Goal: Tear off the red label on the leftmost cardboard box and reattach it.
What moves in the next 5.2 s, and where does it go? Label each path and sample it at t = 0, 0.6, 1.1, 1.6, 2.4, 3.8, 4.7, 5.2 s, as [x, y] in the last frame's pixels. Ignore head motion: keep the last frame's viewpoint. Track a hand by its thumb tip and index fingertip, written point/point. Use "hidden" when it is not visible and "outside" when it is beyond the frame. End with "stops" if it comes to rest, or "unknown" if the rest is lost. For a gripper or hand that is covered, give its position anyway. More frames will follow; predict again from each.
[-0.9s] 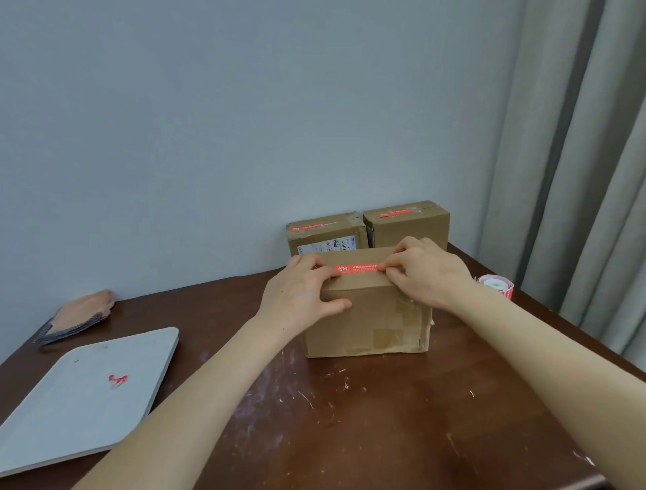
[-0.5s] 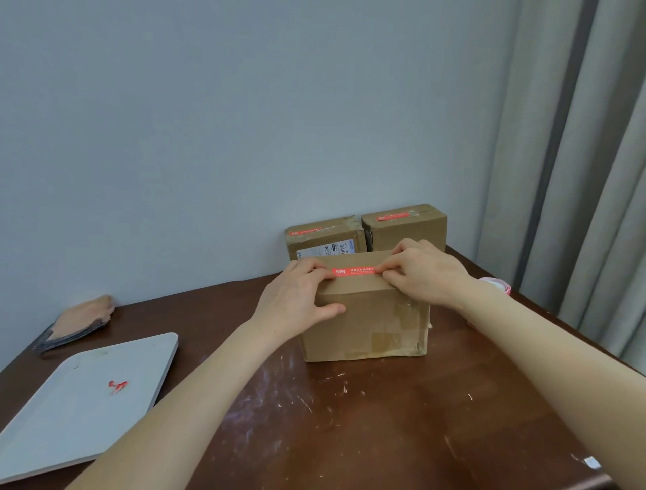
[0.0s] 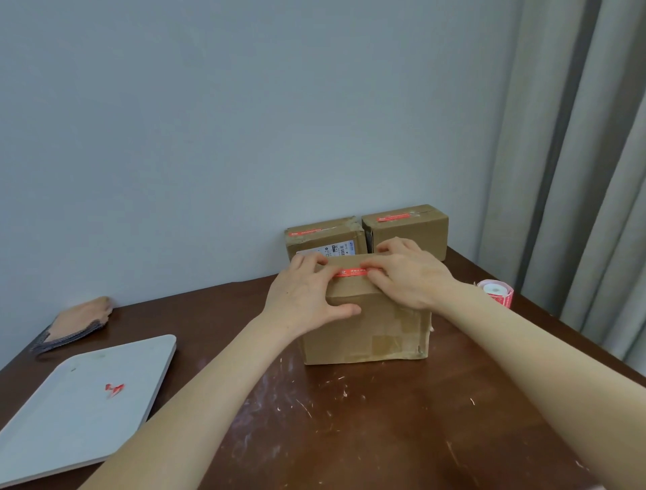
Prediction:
left hand: [362, 304]/[343, 258] [354, 311]/[351, 264] [354, 305]/[339, 267] [353, 305]/[335, 274] [363, 308]/[354, 265] [358, 304]/[343, 266] [359, 303]/[338, 262] [352, 304]/[340, 267]
right hand: [368, 265]/[356, 259] [367, 272]/[349, 268] [381, 266]/[368, 270] [386, 267]/[373, 271] [362, 272]/[351, 269] [368, 270]/[359, 272] [378, 262]/[367, 259] [377, 265]/[370, 270]

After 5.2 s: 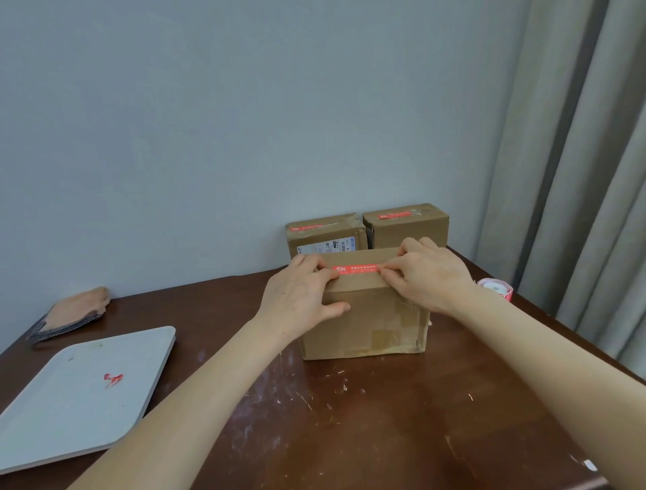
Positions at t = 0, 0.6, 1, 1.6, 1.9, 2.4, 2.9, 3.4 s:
brown cardboard box with red labels: [363, 306] [365, 307] [365, 306] [363, 305] [330, 298] [239, 266] [243, 257] [220, 248]
left hand: [354, 298]/[343, 262] [353, 297]/[343, 253] [354, 299]/[343, 262] [347, 301]/[334, 265] [311, 293]/[303, 261] [225, 264]/[216, 238] [192, 226]/[182, 222] [168, 216]/[171, 208]
right hand: [380, 261]/[372, 266] [376, 262]/[367, 257] [377, 264]/[370, 263] [379, 264]/[400, 247] [346, 256]/[364, 242] [262, 232]/[277, 225] [271, 210]/[286, 228] [259, 207]/[269, 224]

